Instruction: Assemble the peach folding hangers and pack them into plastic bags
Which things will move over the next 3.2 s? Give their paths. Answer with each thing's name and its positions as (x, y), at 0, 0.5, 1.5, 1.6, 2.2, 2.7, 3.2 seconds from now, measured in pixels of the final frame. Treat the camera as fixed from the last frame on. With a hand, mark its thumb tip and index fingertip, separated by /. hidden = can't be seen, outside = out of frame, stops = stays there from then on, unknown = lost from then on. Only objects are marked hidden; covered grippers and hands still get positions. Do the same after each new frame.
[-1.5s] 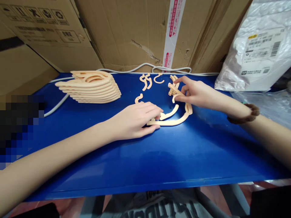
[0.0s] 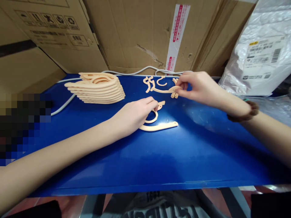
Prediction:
peach folding hanger: (152, 122) (152, 117) (152, 111) (152, 112) (154, 113) (154, 114) (153, 115)
small peach hanger clip: (165, 91) (190, 94) (184, 113) (185, 114) (184, 116) (180, 118) (181, 122)
left hand: (148, 109)/(156, 112) (167, 130)/(164, 125) (166, 119)/(160, 120) (166, 119)/(161, 120) (168, 121)/(161, 122) (168, 124)/(164, 125) (168, 125)/(164, 125)
right hand: (176, 90)/(178, 92) (183, 97)/(185, 97) (176, 116)/(181, 120) (175, 119)/(183, 122) (175, 119)/(183, 126) (176, 122)/(177, 117) (174, 125)/(180, 122)

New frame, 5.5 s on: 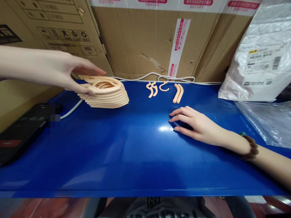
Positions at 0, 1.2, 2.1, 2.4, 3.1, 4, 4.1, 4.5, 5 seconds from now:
peach folding hanger: hidden (103, 83) (107, 85) (107, 84) (109, 83) (108, 83) (108, 83) (107, 83) (105, 81)
right hand: (176, 130)/(171, 124) (176, 130)/(170, 124) (111, 107)/(117, 64) (109, 101)/(112, 70) (107, 99)/(118, 66) (111, 100)/(117, 70) (112, 100)/(116, 70) (114, 100)/(115, 70) (110, 96)/(114, 67)

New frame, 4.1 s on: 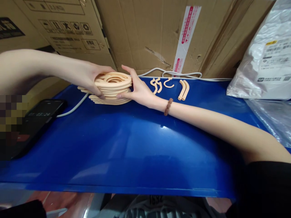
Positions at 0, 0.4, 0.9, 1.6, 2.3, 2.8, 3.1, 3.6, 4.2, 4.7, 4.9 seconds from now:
peach folding hanger: (112, 79) (111, 79) (109, 77) (104, 77) (108, 79) stops
small peach hanger clip: (154, 85) (154, 85) (154, 85) (154, 85) (154, 85) (154, 85) (155, 93) (158, 98) stops
small peach hanger clip: (159, 85) (159, 85) (159, 85) (159, 85) (159, 85) (161, 83) (162, 90) (165, 97) stops
peach hanger hook: (168, 83) (168, 83) (168, 83) (168, 83) (168, 83) (168, 83) (175, 97) (176, 100) (183, 89) (182, 93) (181, 94)
curved peach hanger arm: (183, 90) (183, 90) (183, 90) (183, 90) (183, 94) (182, 98) (177, 120) (179, 115) (164, 113) (165, 111) (167, 112)
curved peach hanger arm: (186, 90) (186, 90) (186, 90) (186, 90) (186, 95) (186, 99) (183, 122) (183, 125) stops
right hand: (116, 97)/(120, 66) (118, 97)/(119, 66) (114, 92)/(118, 63) (116, 93)/(115, 70) (160, 83)/(155, 79) (184, 94)/(178, 92) (180, 115)/(176, 110) (183, 97)/(183, 98) (179, 96)/(180, 91) (180, 99)/(178, 87) (180, 99)/(176, 87)

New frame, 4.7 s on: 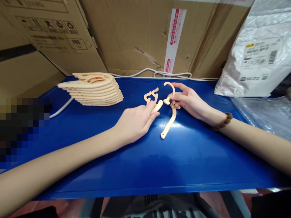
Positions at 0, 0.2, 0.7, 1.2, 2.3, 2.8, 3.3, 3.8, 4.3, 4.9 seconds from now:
peach hanger hook: (170, 91) (169, 92) (172, 89) (167, 95) (148, 86) (152, 92) (152, 95) (154, 98) (155, 99) (155, 101)
curved peach hanger arm: (154, 110) (155, 111) (155, 110) (157, 114) (147, 111) (144, 115) (140, 121) (140, 124) (141, 124) (144, 124)
curved peach hanger arm: (170, 122) (170, 122) (170, 122) (170, 122) (185, 121) (172, 112) (173, 112) (173, 113) (172, 114) (172, 116)
left hand: (156, 112)/(153, 110) (157, 114)/(155, 111) (157, 113)/(154, 112) (160, 114)/(156, 113) (157, 105)/(156, 106) (155, 104)/(158, 108) (159, 106)/(160, 111) (159, 110)/(163, 112) (159, 112)/(162, 114) (159, 117)/(158, 125)
right hand: (168, 97)/(167, 86) (168, 98)/(166, 86) (169, 96)/(167, 84) (167, 101)/(162, 89) (172, 119)/(167, 109) (167, 109)/(160, 110) (161, 112)/(163, 112) (161, 117)/(163, 116) (159, 118)/(162, 119) (159, 118)/(160, 120)

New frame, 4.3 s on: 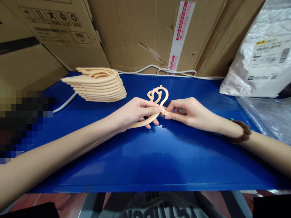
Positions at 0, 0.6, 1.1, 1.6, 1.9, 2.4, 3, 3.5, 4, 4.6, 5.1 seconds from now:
small peach hanger clip: (151, 96) (151, 96) (151, 96) (151, 94) (149, 103) (151, 103) (155, 102) (158, 106) (157, 110) stops
peach hanger hook: (161, 96) (160, 98) (162, 97) (176, 102) (177, 100) (179, 95) (181, 92) (181, 90) (179, 94) (177, 96) (178, 91)
curved peach hanger arm: (145, 122) (149, 121) (146, 120) (175, 113) (178, 112) (177, 111) (177, 105) (178, 106) (178, 109) (178, 109) (177, 106)
curved peach hanger arm: (177, 113) (177, 115) (169, 94) (175, 97) (173, 96) (180, 90) (184, 88) (184, 83) (182, 88) (180, 91) (179, 87)
left hand: (164, 110)/(167, 112) (164, 115)/(162, 123) (164, 121)/(162, 118) (163, 114)/(159, 100) (154, 103)/(151, 99) (147, 107)/(151, 104) (159, 102)/(150, 109) (163, 107)/(154, 116) (161, 112)/(149, 113) (163, 116)/(149, 113) (160, 111)/(150, 112)
right hand: (164, 116)/(166, 117) (164, 116)/(165, 118) (167, 108)/(169, 105) (186, 100)/(183, 100) (172, 111)/(173, 108) (169, 115)/(168, 112) (171, 109)/(171, 104) (171, 110)/(173, 107) (170, 113)/(171, 109) (169, 112)/(168, 111) (170, 112)/(170, 108)

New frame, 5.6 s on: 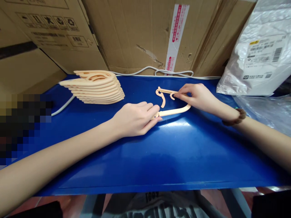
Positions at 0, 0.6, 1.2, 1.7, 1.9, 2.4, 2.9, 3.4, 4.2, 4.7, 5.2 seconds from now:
small peach hanger clip: (156, 115) (156, 110) (154, 111) (152, 111) (153, 108) hidden hidden hidden hidden hidden hidden
small peach hanger clip: (161, 97) (161, 97) (161, 97) (166, 95) (174, 95) (178, 98) (174, 98) (171, 104) (171, 106) (172, 109) (173, 123)
peach hanger hook: (173, 96) (175, 92) (170, 96) (153, 119) (151, 115) hidden hidden hidden hidden hidden hidden
curved peach hanger arm: (175, 111) (175, 117) (167, 118) (142, 125) (142, 115) (141, 108) (139, 101) (137, 102) (137, 102) (138, 103) (139, 100)
curved peach hanger arm: (173, 92) (177, 88) (174, 93) (158, 128) (155, 122) (156, 121) (156, 111) (155, 112) (154, 112) (155, 114) (155, 123)
left hand: (160, 118)/(152, 116) (156, 118)/(161, 122) (153, 119)/(166, 116) (154, 118)/(153, 108) (148, 115)/(155, 107) (162, 122)/(159, 115) (159, 111)/(156, 112) (159, 111)/(157, 109) (158, 111)/(160, 111) (159, 113)/(161, 113) (156, 110)/(157, 113)
right hand: (177, 95)/(175, 97) (183, 95)/(176, 94) (176, 100)/(174, 97) (170, 102)/(167, 97) (170, 103)/(167, 100) (175, 100)/(179, 99) (175, 102)/(175, 102) (167, 110)/(165, 108) (167, 109)/(161, 106) (167, 112)/(162, 108) (167, 125)/(180, 123)

